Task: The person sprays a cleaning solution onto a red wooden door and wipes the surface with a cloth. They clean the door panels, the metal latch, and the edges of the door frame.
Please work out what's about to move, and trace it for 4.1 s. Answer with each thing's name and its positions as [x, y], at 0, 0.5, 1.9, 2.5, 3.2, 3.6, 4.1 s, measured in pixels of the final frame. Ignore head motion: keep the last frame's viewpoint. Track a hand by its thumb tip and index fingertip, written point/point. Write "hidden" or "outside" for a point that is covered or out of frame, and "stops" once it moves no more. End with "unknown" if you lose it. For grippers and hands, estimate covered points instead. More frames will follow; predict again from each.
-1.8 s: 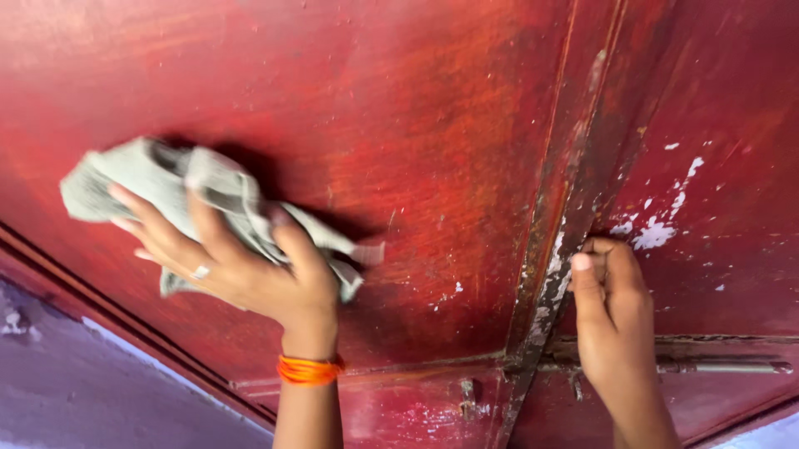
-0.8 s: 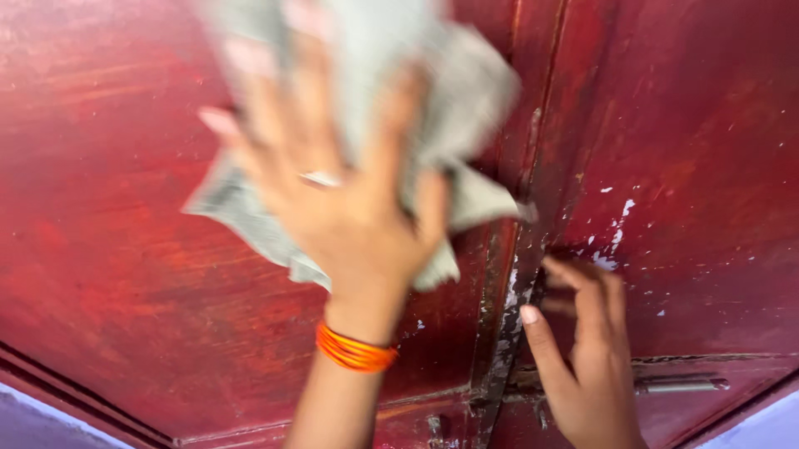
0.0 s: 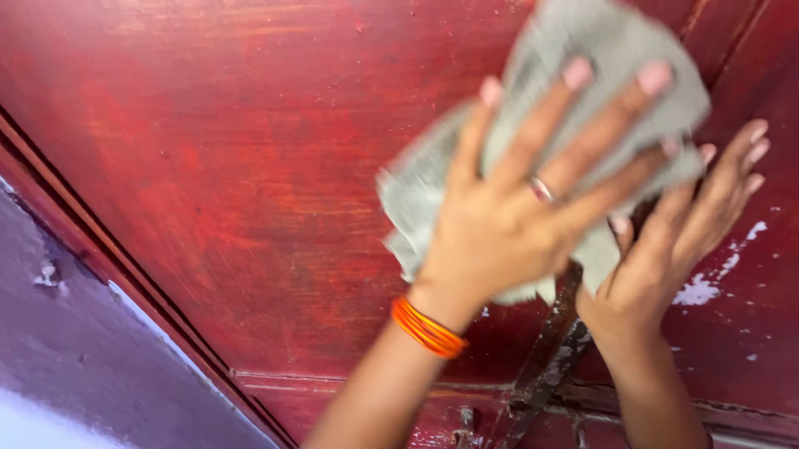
grey-green cleaning cloth: [549, 152] [481, 120] [318, 186] [242, 240] [101, 194] [262, 140] [94, 99]
left hand: [595, 174]/[663, 121] [547, 126]/[602, 56] [376, 203]/[352, 156] [291, 248]/[212, 221] [187, 210]/[114, 166] [320, 195]/[311, 129] [109, 160]/[81, 50]
right hand: [614, 209]/[702, 148] [629, 206]/[699, 155] [582, 257]/[660, 206] [555, 287]/[618, 239] [350, 307]/[429, 234] [398, 290]/[434, 243] [230, 301]/[239, 231]

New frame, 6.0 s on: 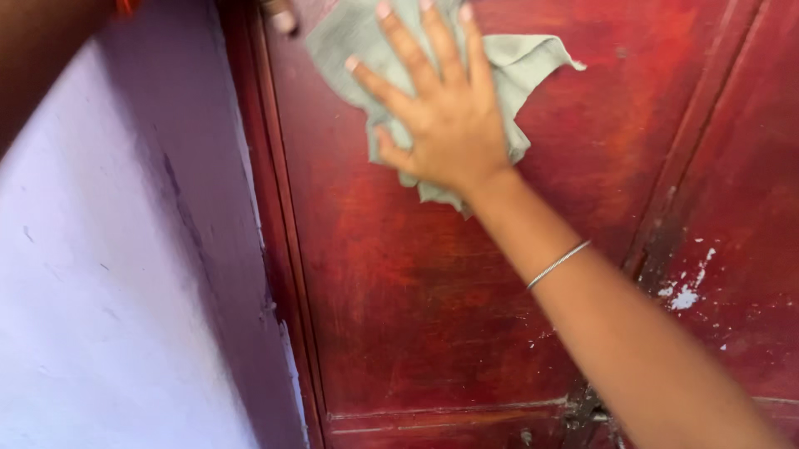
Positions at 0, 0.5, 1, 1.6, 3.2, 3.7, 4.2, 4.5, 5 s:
grey-green cleaning cloth: [437, 90] [411, 107] [422, 169] [382, 222] [528, 197] [486, 146] [517, 98] [646, 103] [511, 152]
right hand: [380, 121]/[357, 49] [365, 131]/[340, 71] [376, 201]/[358, 147] [316, 255]/[318, 201] [496, 232]/[499, 188] [468, 181]/[434, 140] [475, 148]/[450, 93] [563, 151]/[572, 86] [473, 182]/[469, 125]

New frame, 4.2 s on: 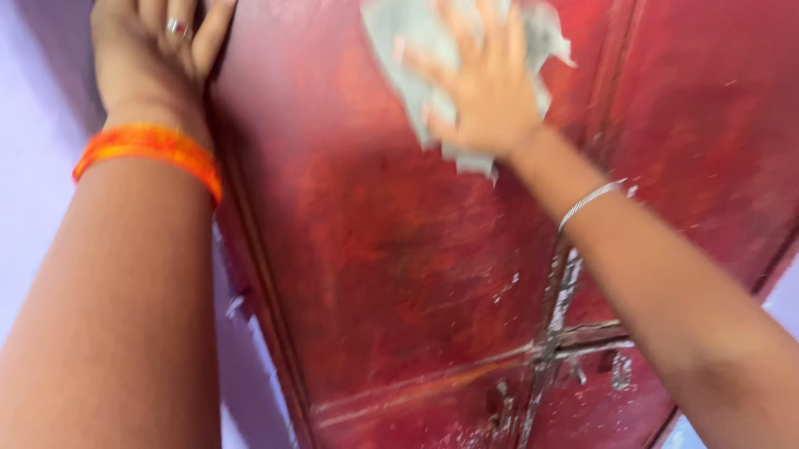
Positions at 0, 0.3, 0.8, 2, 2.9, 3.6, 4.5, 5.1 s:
grey-green cleaning cloth: [462, 69] [574, 64] [462, 123] [306, 114] [523, 85] [532, 145] [494, 100] [538, 60]
left hand: [180, 119]/outside [185, 115]/outside [194, 106]/outside [208, 127]/outside [174, 119]/outside [201, 154]/outside [207, 169]/outside [545, 147]/[545, 31]
right hand: [429, 122]/[398, 69] [509, 117]/[509, 54] [430, 157]/[419, 101] [266, 177]/[228, 128] [466, 88]/[497, 29] [465, 152]/[490, 101] [452, 136]/[445, 75] [526, 66]/[522, 1]

